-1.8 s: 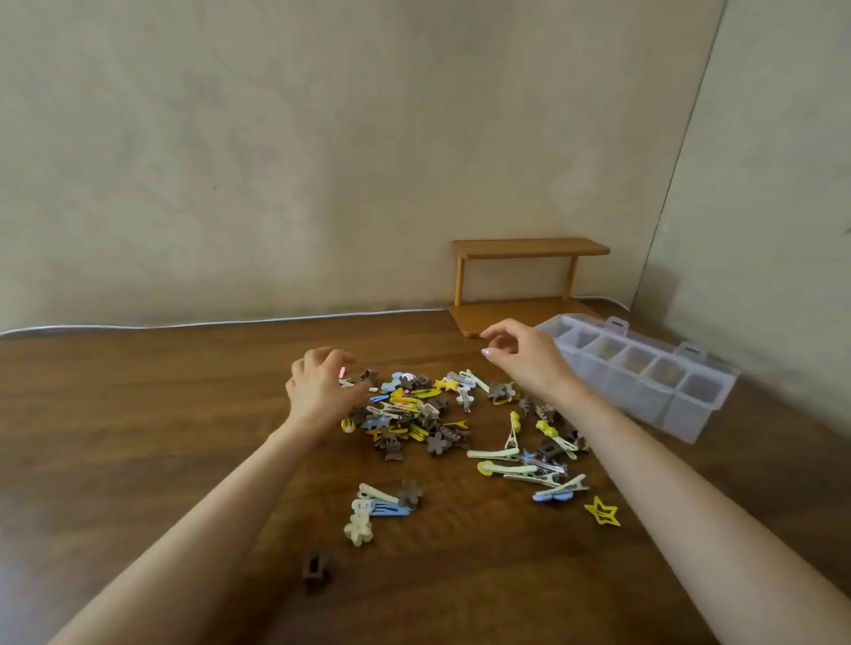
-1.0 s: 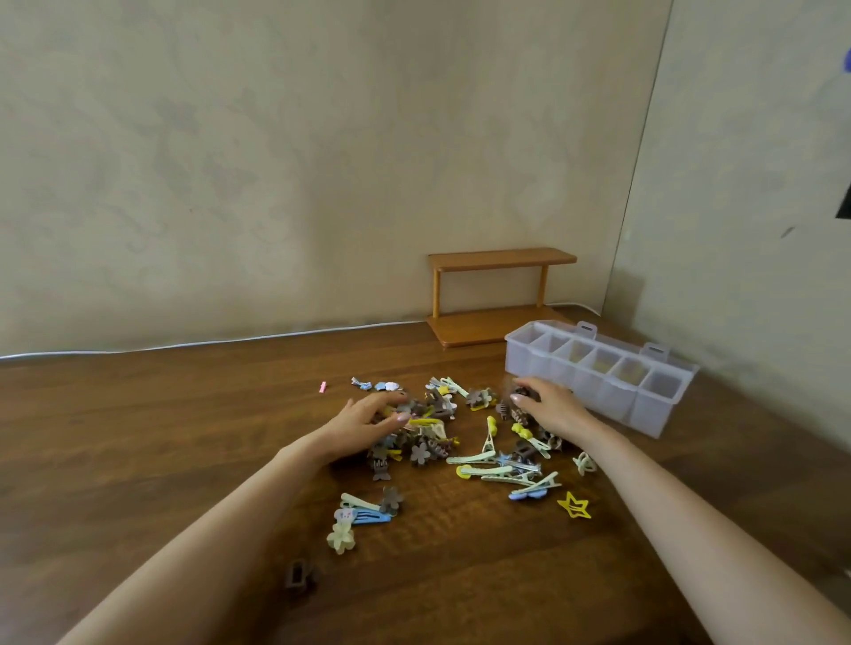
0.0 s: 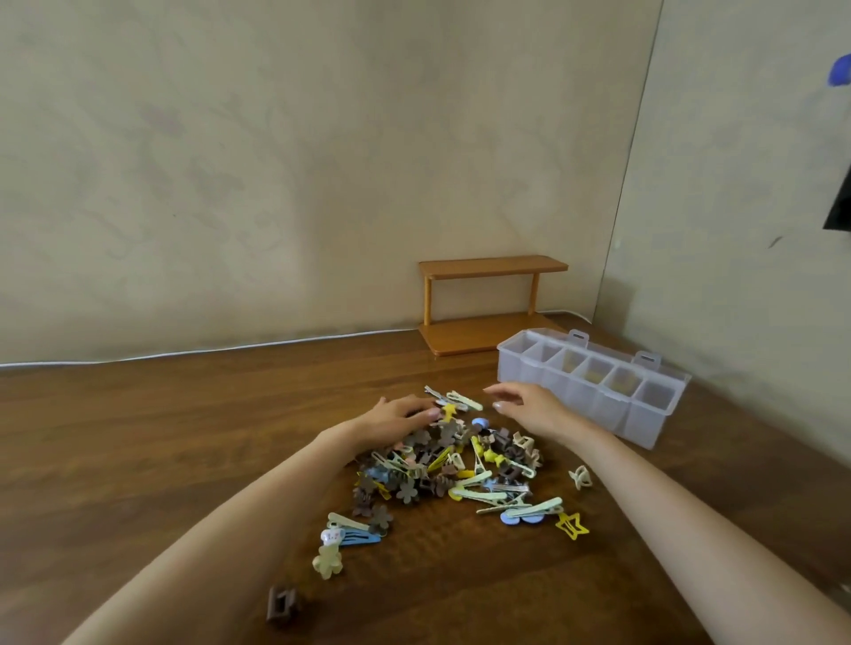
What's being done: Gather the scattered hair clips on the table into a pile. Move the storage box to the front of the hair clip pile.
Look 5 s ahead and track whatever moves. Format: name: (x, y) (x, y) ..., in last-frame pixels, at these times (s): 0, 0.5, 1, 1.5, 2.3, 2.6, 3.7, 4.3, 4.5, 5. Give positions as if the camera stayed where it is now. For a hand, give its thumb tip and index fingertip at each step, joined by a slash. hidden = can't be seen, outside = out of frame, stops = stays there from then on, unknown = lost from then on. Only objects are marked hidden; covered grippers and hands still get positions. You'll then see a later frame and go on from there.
translucent compartment storage box: (590, 386) (590, 386) (590, 386) (590, 386) (590, 386) (590, 386) (589, 382) (523, 387) (486, 394) (464, 390)
pile of assorted hair clips: (445, 465) (441, 468) (441, 475) (457, 479) (455, 497) (447, 492) (448, 510) stops
left hand: (437, 408)/(440, 405) (389, 465)/(390, 412) (327, 611)/(349, 470) (419, 492)/(395, 419) (417, 448)/(404, 438) (416, 381)/(401, 391) (409, 393)/(422, 409) (395, 412)/(403, 410) (393, 412)/(389, 393) (388, 429)/(391, 415)
right hand: (494, 403)/(481, 389) (480, 403)/(465, 399) (548, 423)/(551, 411) (538, 404)/(528, 400) (493, 431)/(475, 422) (482, 418)/(470, 407) (559, 393)/(571, 359) (540, 390)/(524, 371) (514, 396)/(493, 379) (492, 398)/(473, 380)

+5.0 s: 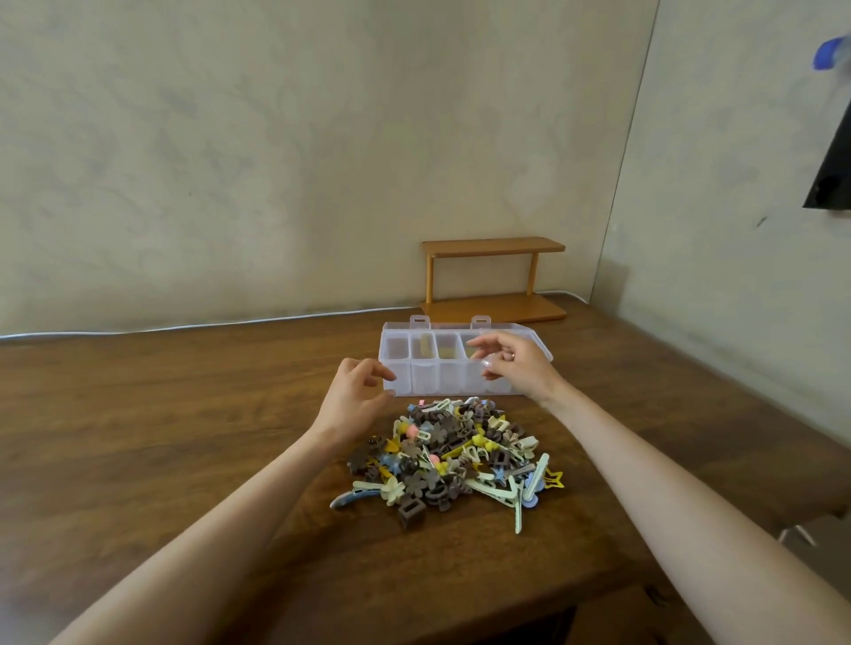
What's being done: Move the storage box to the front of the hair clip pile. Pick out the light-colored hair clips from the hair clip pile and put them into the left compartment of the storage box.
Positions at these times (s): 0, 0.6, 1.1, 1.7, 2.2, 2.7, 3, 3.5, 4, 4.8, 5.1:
white alligator hair clip: hidden (444, 400) (429, 367) (397, 380) (397, 380) (397, 380) (397, 380) (397, 380) hidden hidden hidden
cream hair clip with flower: (368, 485) (368, 485) (368, 485) (368, 485) (368, 485) (368, 485) (371, 487) (373, 429) (385, 386) (410, 410) (393, 353)
left hand: (392, 389)/(395, 377) (382, 394)/(394, 390) (390, 392)/(403, 382) (374, 380)/(389, 373) (388, 397)/(392, 392) (378, 462)/(362, 451) (375, 491)/(366, 479) (356, 422)/(352, 420) (370, 375)/(368, 370) (397, 396)/(397, 387) (376, 344)/(374, 344)
right hand: (488, 364)/(471, 347) (441, 393)/(448, 399) (449, 369)/(456, 374) (433, 331)/(424, 334) (470, 367)/(464, 368) (485, 381)/(477, 384) (500, 382)/(491, 387) (501, 383)/(492, 387) (476, 382)/(469, 381) (421, 395)/(419, 386) (436, 397)/(432, 389)

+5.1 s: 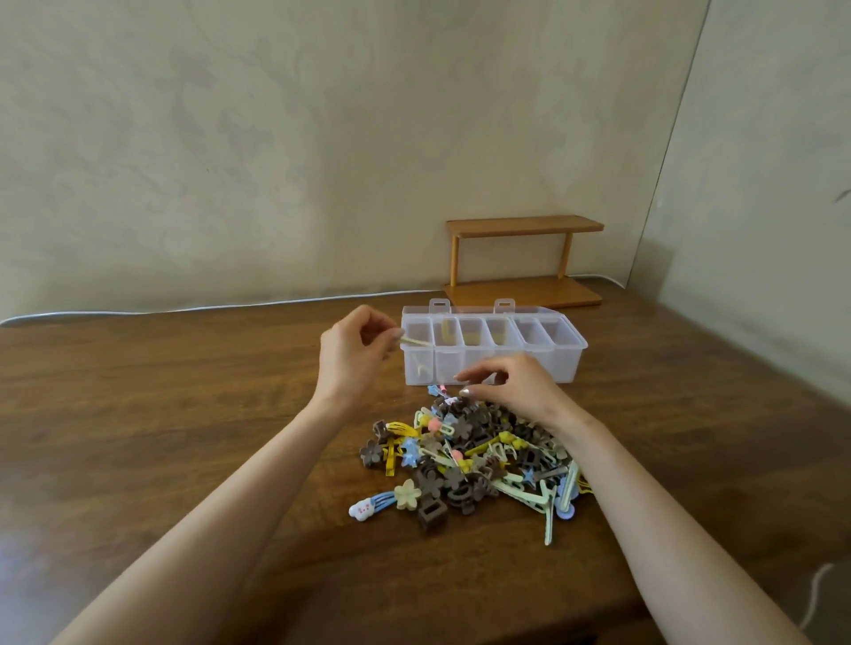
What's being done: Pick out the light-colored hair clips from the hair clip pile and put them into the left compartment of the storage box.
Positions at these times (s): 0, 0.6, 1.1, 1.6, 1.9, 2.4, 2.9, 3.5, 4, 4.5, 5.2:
pale slim hair clip: hidden hidden hidden (425, 416) (417, 398) (408, 316) hidden hidden hidden hidden hidden
pale hair clip with blue roses: (568, 491) (568, 491) (568, 491) (568, 491) (568, 491) (568, 491) (568, 491) (568, 491) (568, 491) (578, 483) (521, 378)
left hand: (397, 330)/(395, 331) (417, 315)/(415, 309) (432, 400)/(425, 401) (416, 403)/(411, 393) (404, 392)/(404, 392) (395, 316)/(387, 323) (423, 315)/(421, 313) (528, 469)/(518, 454) (591, 520)/(566, 469) (560, 476)/(549, 473) (531, 423)/(507, 399)
right hand: (460, 388)/(456, 379) (486, 366)/(478, 365) (474, 389)/(465, 387) (474, 385)/(464, 389) (476, 383)/(466, 388) (482, 371)/(472, 372) (487, 366)/(477, 367) (500, 368)/(489, 370) (538, 380)/(523, 381) (538, 379)/(525, 381) (541, 374)/(535, 372)

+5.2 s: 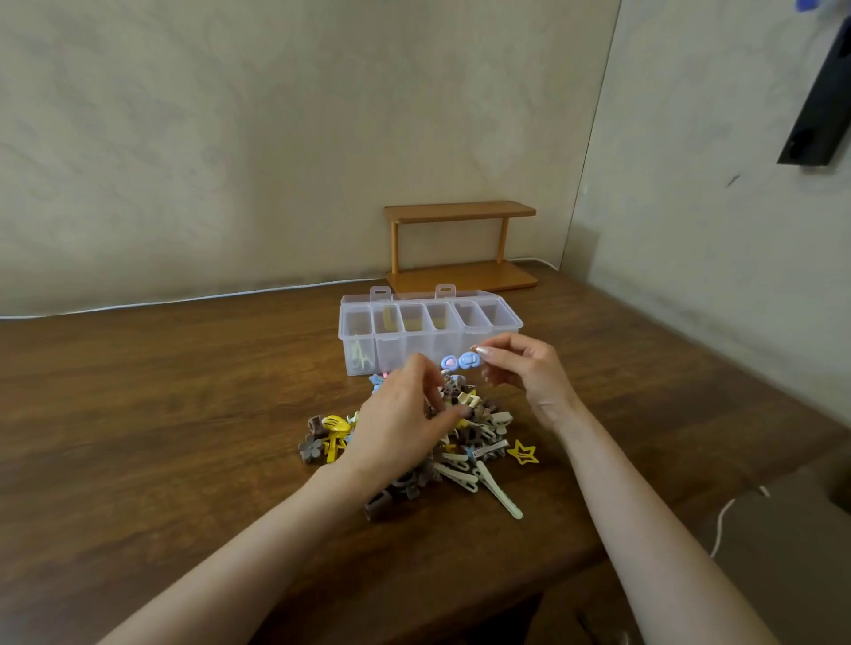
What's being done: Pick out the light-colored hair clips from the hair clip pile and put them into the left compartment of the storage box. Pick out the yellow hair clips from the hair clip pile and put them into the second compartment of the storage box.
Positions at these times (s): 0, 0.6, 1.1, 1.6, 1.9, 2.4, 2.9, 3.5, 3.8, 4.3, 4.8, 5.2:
pale hair clip with blue roses: (460, 360) (454, 374) (398, 334) hidden hidden hidden hidden hidden hidden hidden hidden hidden
long pale green hair clip: (500, 493) (500, 493) (500, 493) (500, 493) (500, 493) (483, 466) (470, 443) (442, 429) (445, 427) (400, 321) (348, 326) (348, 326)
left hand: (470, 403)/(447, 382) (489, 471)/(484, 459) (417, 368)/(405, 379) (392, 371)/(380, 386) (440, 405)/(424, 402) (461, 488)/(456, 460) (454, 451)/(448, 442) (431, 450)/(416, 432) (397, 402)/(389, 392) (378, 394)/(375, 384) (367, 389)/(365, 383) (381, 403)/(379, 392)
right hand: (479, 355)/(473, 353) (471, 362)/(470, 358) (410, 322)/(414, 324) (373, 298)/(374, 308) (439, 326)/(436, 340) (464, 494)/(458, 455) (475, 442)/(465, 414) (459, 420)/(441, 404) (447, 435)/(448, 422) (414, 314)/(413, 307) (388, 303)/(381, 300) (451, 413)/(448, 408)

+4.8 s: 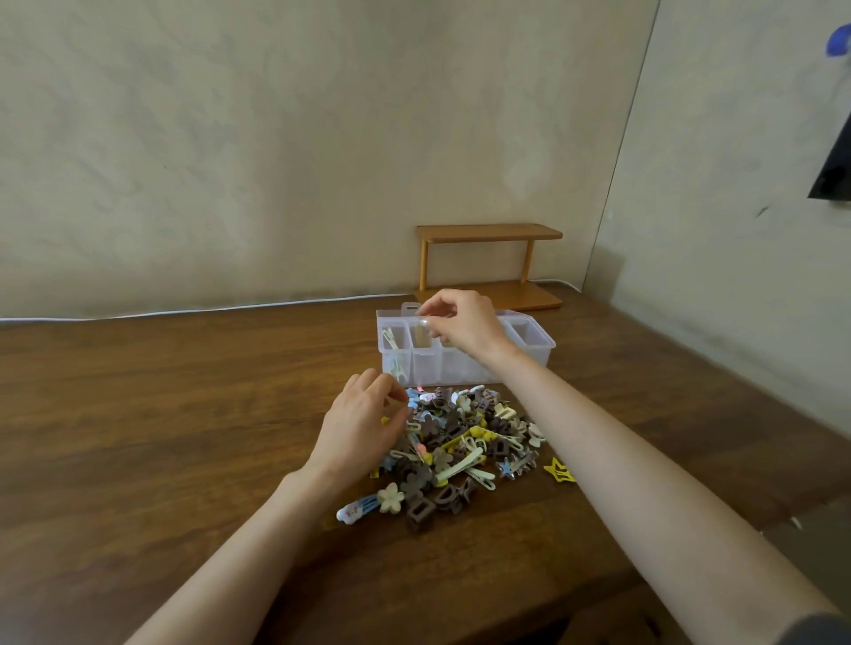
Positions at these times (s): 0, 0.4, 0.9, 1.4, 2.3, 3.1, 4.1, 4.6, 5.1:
pale hair clip with yellow hearts: (485, 434) (485, 434) (482, 430) (476, 367) (398, 336) (404, 331) (394, 337) (392, 353) (392, 353)
left hand: (409, 403)/(406, 397) (422, 417)/(419, 405) (423, 419)/(422, 408) (422, 417)/(422, 407) (400, 398)/(400, 394) (400, 400)/(400, 396) (403, 397)/(400, 395) (405, 404)/(404, 398) (429, 420)/(422, 417)
right hand: (428, 320)/(422, 317) (487, 429)/(485, 425) (488, 430)/(487, 427) (493, 369)/(490, 362) (413, 322)/(402, 319) (397, 312)/(399, 313) (398, 302)/(406, 309) (428, 335)/(432, 341) (466, 464)/(467, 450)

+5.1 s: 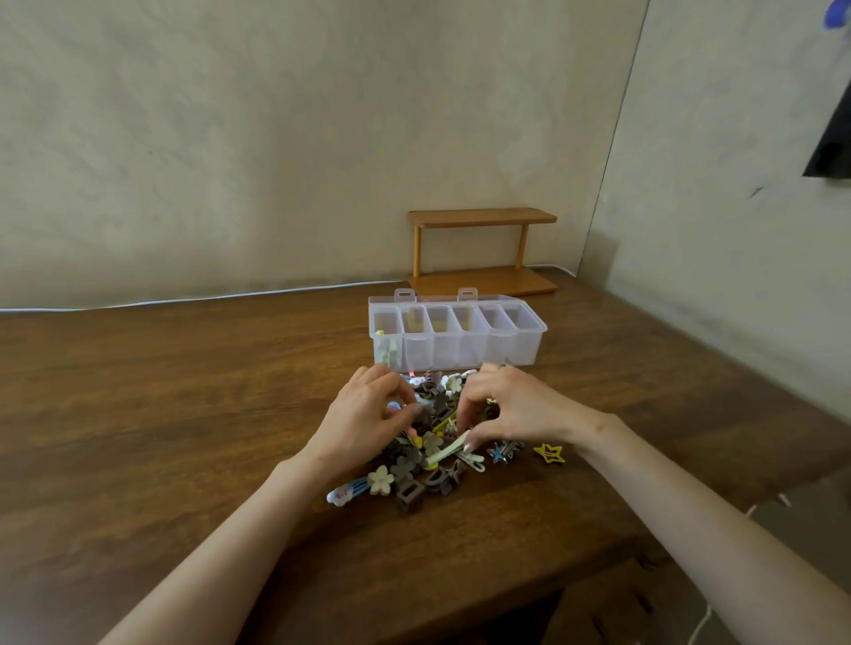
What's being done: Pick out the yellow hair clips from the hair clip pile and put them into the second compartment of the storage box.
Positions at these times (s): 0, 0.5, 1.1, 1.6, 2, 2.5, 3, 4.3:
pale hair clip with round yellow ornament: (448, 450) (450, 393) (425, 375) (401, 339) (385, 312) (385, 337) (385, 337) hidden
pale green alligator hair clip: (471, 460) (471, 460) (471, 460) (471, 460) (471, 460) (471, 460) (468, 457) (378, 338)
left hand: (419, 403)/(412, 401) (426, 390)/(418, 398) (405, 377)/(406, 379) (371, 357)/(376, 352) (365, 358)/(373, 349) (388, 370)/(393, 366) (498, 467)/(484, 434) (369, 338)/(357, 347)
right hand: (456, 446)/(457, 432) (468, 389)/(473, 388) (443, 392)/(433, 358) (418, 350)/(417, 342) (386, 305)/(396, 307) (402, 310)/(404, 320) (456, 354)/(457, 362) (451, 410)/(474, 402)

